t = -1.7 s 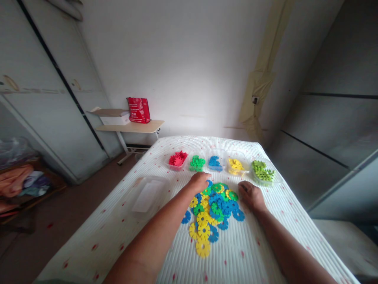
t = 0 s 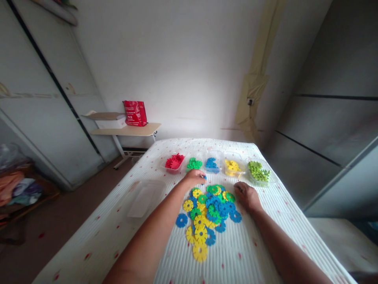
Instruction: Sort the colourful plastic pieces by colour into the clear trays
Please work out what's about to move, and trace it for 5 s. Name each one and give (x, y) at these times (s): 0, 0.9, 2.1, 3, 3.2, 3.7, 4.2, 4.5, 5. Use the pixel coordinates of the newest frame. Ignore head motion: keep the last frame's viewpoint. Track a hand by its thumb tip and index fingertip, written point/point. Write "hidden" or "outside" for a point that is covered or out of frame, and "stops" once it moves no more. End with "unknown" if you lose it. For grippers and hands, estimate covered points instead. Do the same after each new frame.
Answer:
yellow plastic flower disc: (224, 195) (224, 195) (230, 196) (205, 220) (214, 211) (231, 198) (223, 203) (224, 197) (226, 196)
left hand: (206, 182)/(206, 177) (199, 181)/(204, 181) (185, 195)/(189, 194) stops
right hand: (237, 188)/(234, 189) (236, 188)/(234, 189) (227, 198)/(228, 195) (209, 225)/(205, 222) (217, 215)/(213, 213) (228, 201)/(224, 194) (225, 206)/(220, 199) (222, 200)/(221, 195) (224, 193)/(224, 196)

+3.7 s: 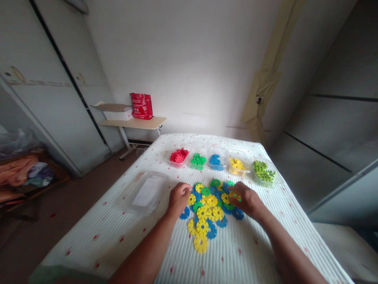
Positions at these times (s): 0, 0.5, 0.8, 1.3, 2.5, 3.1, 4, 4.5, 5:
yellow plastic flower disc: (234, 196) (225, 199) (228, 194) (229, 193) (218, 214) (218, 211) (239, 163) hidden hidden
left hand: (188, 190)/(192, 189) (188, 190)/(192, 188) (188, 190)/(192, 189) (187, 189)/(191, 189) (187, 190)/(192, 189) (188, 189)/(192, 190) (188, 189)/(192, 189) (187, 189)/(191, 187) (184, 218)/(185, 210)
right hand: (231, 198)/(226, 191) (227, 202)/(223, 196) (225, 196)/(224, 192) (227, 189)/(227, 193) (219, 219)/(215, 212) (220, 218)/(216, 214) (238, 161)/(239, 152) (248, 185)/(247, 186) (249, 184)/(247, 185)

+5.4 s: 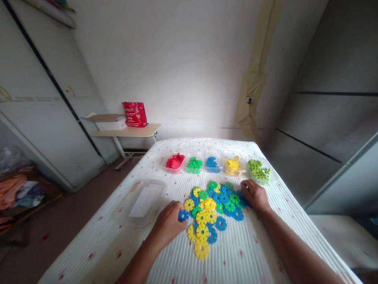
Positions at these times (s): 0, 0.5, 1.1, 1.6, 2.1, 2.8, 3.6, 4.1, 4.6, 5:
blue plastic flower disc: (183, 215) (224, 197) (227, 199) (219, 191) (219, 197) (217, 193) hidden hidden hidden hidden
yellow plastic flower disc: (217, 189) (217, 189) (217, 189) (217, 189) (217, 189) (217, 189) (217, 189) (217, 189) (219, 186) (214, 179)
left hand: (181, 220)/(183, 214) (221, 200)/(228, 195) (223, 202)/(228, 197) (218, 197)/(221, 189) (216, 202)/(217, 198) (216, 199)/(215, 194) (200, 177)/(205, 175) (182, 192)/(188, 190) stops
right hand: (243, 184)/(241, 187) (244, 183)/(241, 186) (243, 184)/(241, 187) (243, 184)/(240, 186) (243, 184)/(240, 186) (242, 184)/(240, 187) (243, 183)/(240, 186) (243, 184)/(241, 187) (218, 188)/(214, 182) (213, 183)/(209, 176)

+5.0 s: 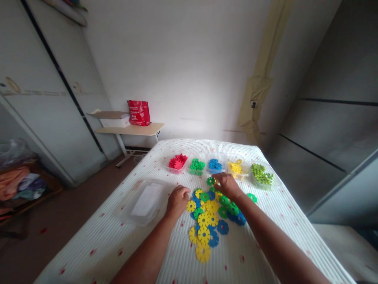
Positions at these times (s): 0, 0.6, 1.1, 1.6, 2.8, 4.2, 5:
yellow plastic flower disc: (216, 182) (228, 196) (233, 196) (225, 193) (225, 203) (218, 196) (238, 166)
right hand: (216, 185)/(212, 179) (227, 196)/(224, 195) (234, 196)/(230, 192) (227, 194)/(226, 192) (226, 207)/(218, 200) (219, 200)/(218, 195) (237, 166)/(237, 161)

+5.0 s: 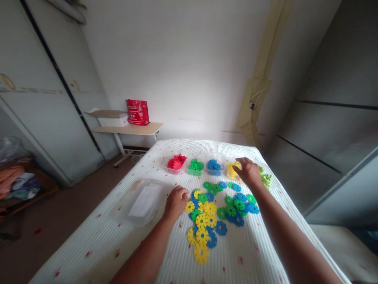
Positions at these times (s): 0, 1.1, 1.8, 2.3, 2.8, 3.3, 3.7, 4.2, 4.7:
blue plastic flower disc: (223, 185) (223, 185) (223, 185) (223, 185) (239, 186) (239, 187) hidden hidden hidden
left hand: (183, 195)/(189, 195) (183, 195)/(189, 195) (216, 189)/(220, 188) (225, 186)/(226, 185) (236, 187)/(239, 185) (236, 190)/(236, 186) (253, 211)/(252, 207) (253, 215)/(252, 207) (249, 212)/(248, 207)
right hand: (235, 166)/(235, 162) (235, 190)/(229, 188) (252, 194)/(248, 195) (256, 198)/(254, 203) (256, 198)/(254, 203) (255, 198)/(254, 202) (260, 197)/(258, 201) stops

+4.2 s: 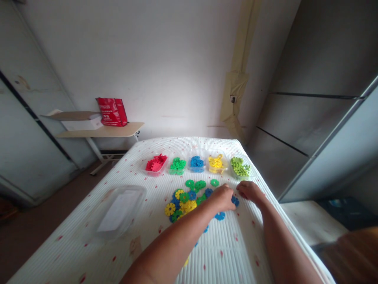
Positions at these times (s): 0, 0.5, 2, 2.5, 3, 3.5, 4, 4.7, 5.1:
green plastic flower disc: (218, 192) (218, 192) (218, 192) (218, 192) (219, 192) (220, 185) (211, 183) (187, 183) (187, 184)
green plastic flower disc: (214, 182) (214, 182) (214, 182) (214, 182) (214, 182) (214, 182) (212, 182) (188, 182) (189, 183)
right hand: (240, 189)/(238, 192) (240, 189)/(238, 192) (240, 189)/(237, 193) (236, 189)/(234, 193) (220, 197)/(216, 189) (219, 187)/(218, 185) (212, 183)/(214, 180) (188, 185)/(189, 182) (189, 186)/(190, 182)

